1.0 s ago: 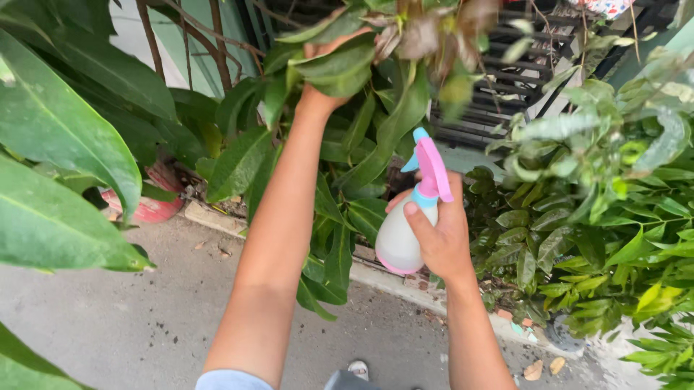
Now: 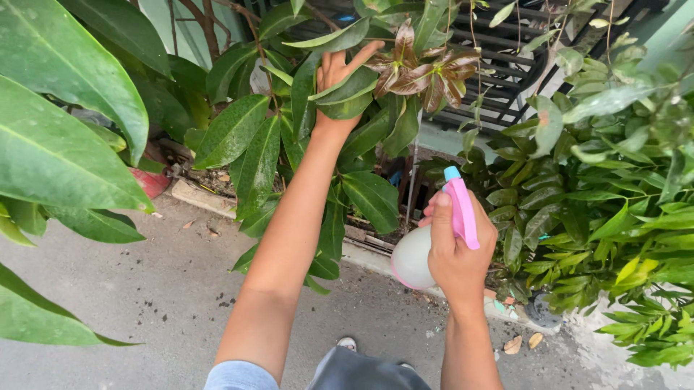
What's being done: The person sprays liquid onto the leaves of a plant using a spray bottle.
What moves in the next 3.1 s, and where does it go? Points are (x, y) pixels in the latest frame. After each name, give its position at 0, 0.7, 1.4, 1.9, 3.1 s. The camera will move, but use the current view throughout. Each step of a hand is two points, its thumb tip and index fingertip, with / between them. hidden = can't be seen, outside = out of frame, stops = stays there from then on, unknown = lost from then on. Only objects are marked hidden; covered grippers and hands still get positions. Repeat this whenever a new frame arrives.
white and pink spray bottle: (430, 244) (431, 254) (432, 264) (434, 273) (442, 331)
leafy branch with reddish tip leaves: (374, 71) (374, 80) (338, 50) hidden hidden
left hand: (370, 79)/(377, 43) (370, 90)/(378, 44) (345, 86)/(335, 58) (344, 110)/(335, 78) (359, 235)/(390, 228)
right hand: (441, 192)/(433, 197) (457, 216)/(442, 216) (466, 223)/(442, 222) (460, 227)/(439, 231) (434, 292)/(428, 297)

